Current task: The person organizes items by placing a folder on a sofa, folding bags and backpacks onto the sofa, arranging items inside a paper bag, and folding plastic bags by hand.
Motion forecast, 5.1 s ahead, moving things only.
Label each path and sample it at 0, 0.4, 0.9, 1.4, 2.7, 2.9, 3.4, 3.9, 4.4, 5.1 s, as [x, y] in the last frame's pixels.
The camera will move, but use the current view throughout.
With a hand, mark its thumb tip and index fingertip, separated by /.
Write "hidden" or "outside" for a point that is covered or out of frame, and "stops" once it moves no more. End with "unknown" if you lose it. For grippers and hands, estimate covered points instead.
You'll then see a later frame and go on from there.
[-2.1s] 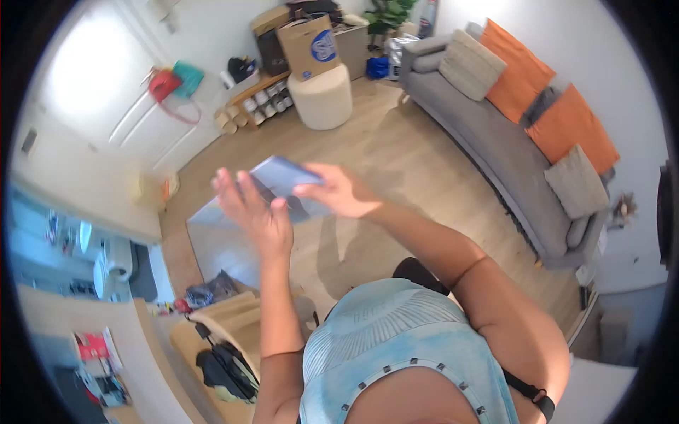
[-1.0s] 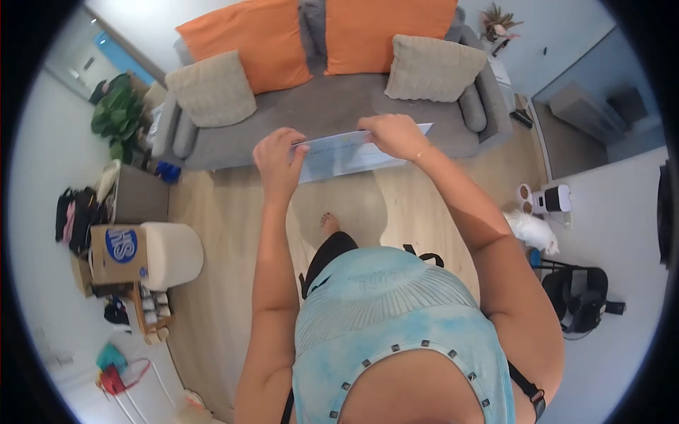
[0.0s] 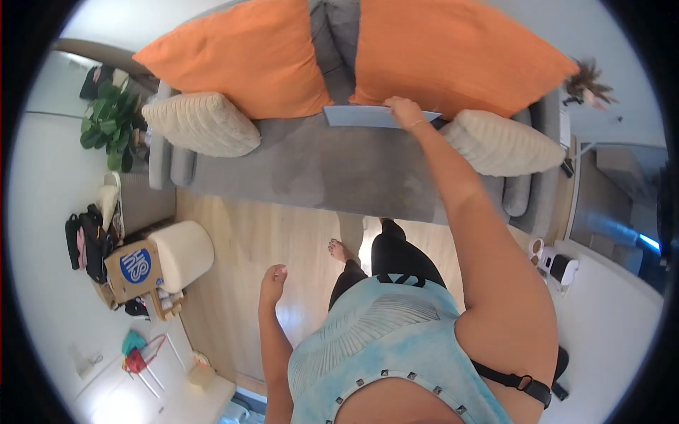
light blue folder: [377, 117] [402, 115] [400, 110] [392, 110] hidden hidden hidden [393, 108] stops
black fabric tote bag: [72, 240] [72, 240] [72, 240] [72, 240] [72, 240] [72, 240] [72, 240] [72, 240] [72, 242] [55, 243]
left hand: [285, 270]/[284, 267] [298, 283]/[296, 284] [304, 261]/[301, 260] [288, 289]/[287, 287] [176, 331]/[179, 329] [146, 321]/[150, 319] [111, 310]/[110, 311] [108, 294]/[107, 295] [74, 272]/[70, 269] [31, 257]/[31, 254]
right hand: [391, 111]/[385, 105] [414, 106]/[408, 101] [413, 102]/[408, 95] [399, 105]/[400, 99] [203, 243]/[206, 237] [151, 264]/[152, 259] [109, 292]/[98, 285] [106, 293]/[102, 289] [113, 276]/[112, 273] [77, 227]/[75, 215]

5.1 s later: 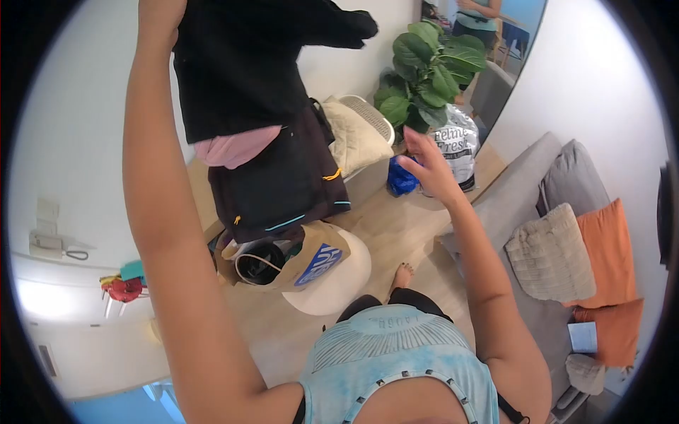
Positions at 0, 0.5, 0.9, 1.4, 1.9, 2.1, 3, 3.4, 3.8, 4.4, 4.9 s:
black fabric tote bag: [244, 64] [443, 130] [520, 161] [524, 190] [498, 208] [490, 210] [595, 161] [602, 160] [585, 174] [592, 170] [589, 170]
left hand: outside [358, 41]/[366, 43] [494, 100]/[495, 102] [486, 168]/[495, 164] [478, 176]/[476, 176] [473, 174]/[470, 180] [586, 113]/[584, 119] [595, 119]/[589, 117] [581, 140]/[572, 131] [587, 139]/[579, 126] [583, 171]/[586, 161]
right hand: [402, 160]/[411, 134] [529, 112]/[527, 105] [583, 178]/[580, 175] [559, 229]/[559, 217] [533, 219]/[529, 222] [526, 212]/[528, 216] [626, 175]/[628, 184] [628, 167]/[629, 169] [607, 187]/[611, 185] [613, 184]/[618, 185] [588, 190]/[594, 185]

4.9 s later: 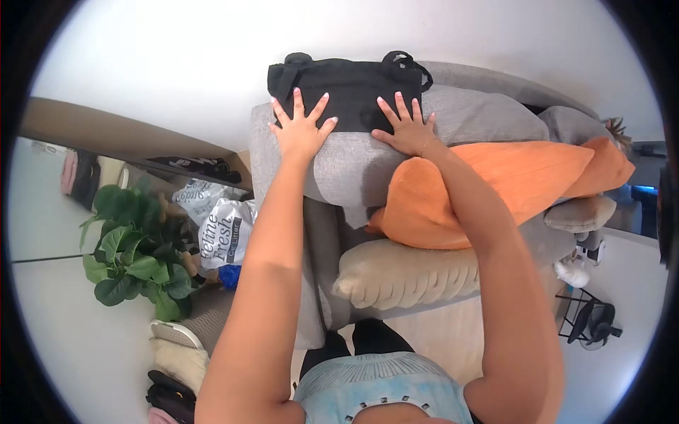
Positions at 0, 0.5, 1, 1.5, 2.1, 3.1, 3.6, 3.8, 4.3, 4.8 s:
pink padded bag: [161, 419] [161, 419] outside [134, 409] [190, 206] [469, 86] [467, 81] stops
dark backpack with blue and yellow trim: [170, 404] [170, 404] [170, 404] [170, 404] [170, 404] [170, 404] [170, 404] [170, 404] [204, 420] outside
left hand: [335, 122]/[325, 96] [221, 276]/[193, 255] outside outside [257, 391]/[245, 393] [259, 333]/[254, 324] [238, 371]/[232, 367] [208, 411]/[203, 409] outside outside
right hand: [373, 135]/[381, 102] [409, 94]/[394, 66] [193, 341]/[185, 325] outside/[135, 408] [382, 134]/[372, 80] [484, 98]/[480, 80] [468, 71]/[458, 59] [351, 84]/[348, 74] [210, 406]/[207, 395] outside

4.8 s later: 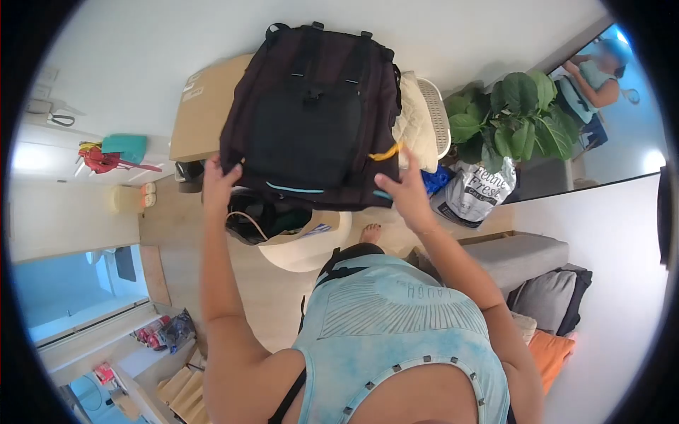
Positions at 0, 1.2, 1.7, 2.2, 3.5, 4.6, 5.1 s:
dark backpack with blue and yellow trim: [311, 119] hidden hidden [614, 327] [591, 308] stops

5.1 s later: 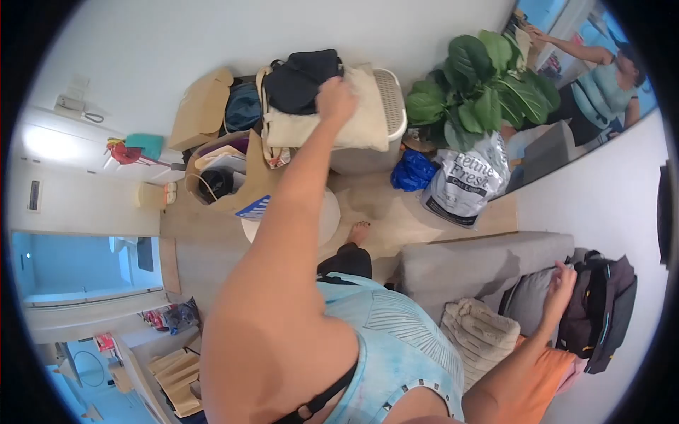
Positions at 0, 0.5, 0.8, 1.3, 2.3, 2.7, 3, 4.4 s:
black leather bag: [302, 82] [304, 82] [311, 82] [316, 85] [313, 69] [462, 140] [610, 355] [563, 368]
left hand: [356, 96]/[348, 85] [283, 90]/[265, 96] [287, 74]/[277, 72] [301, 79]/[274, 82] [279, 73]/[282, 62] [411, 148]/[418, 132] [475, 260]/[489, 257] [449, 272]/[442, 270]
right hand: [555, 278]/[558, 264] [354, 155]/[352, 142] [343, 151]/[344, 143] [362, 166]/[368, 165] [317, 54]/[328, 56] [462, 170]/[497, 167] unknown

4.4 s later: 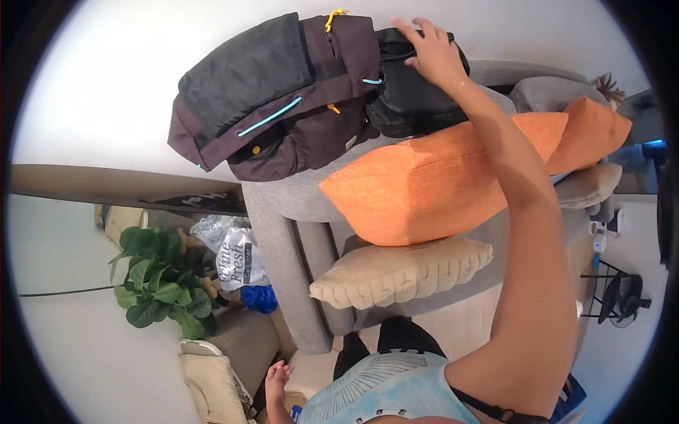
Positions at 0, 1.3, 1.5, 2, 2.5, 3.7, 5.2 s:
black leather bag: [417, 85] hidden hidden hidden hidden [450, 112] [450, 112]
beige quilted tote bag: [212, 387] [212, 387] [216, 388] [200, 400] [203, 385] outside [599, 320]
brown patterned tote with cream straps: [210, 421] [210, 421] [210, 421] [210, 421] [225, 404] [178, 401] [510, 18]
left hand: [279, 365]/[283, 363] outside [243, 420]/outside outside outside outside unknown
right hand: [409, 62]/[397, 26] [273, 247]/[265, 215] [253, 348]/[245, 339] outside outside outside [613, 345]/[615, 340]

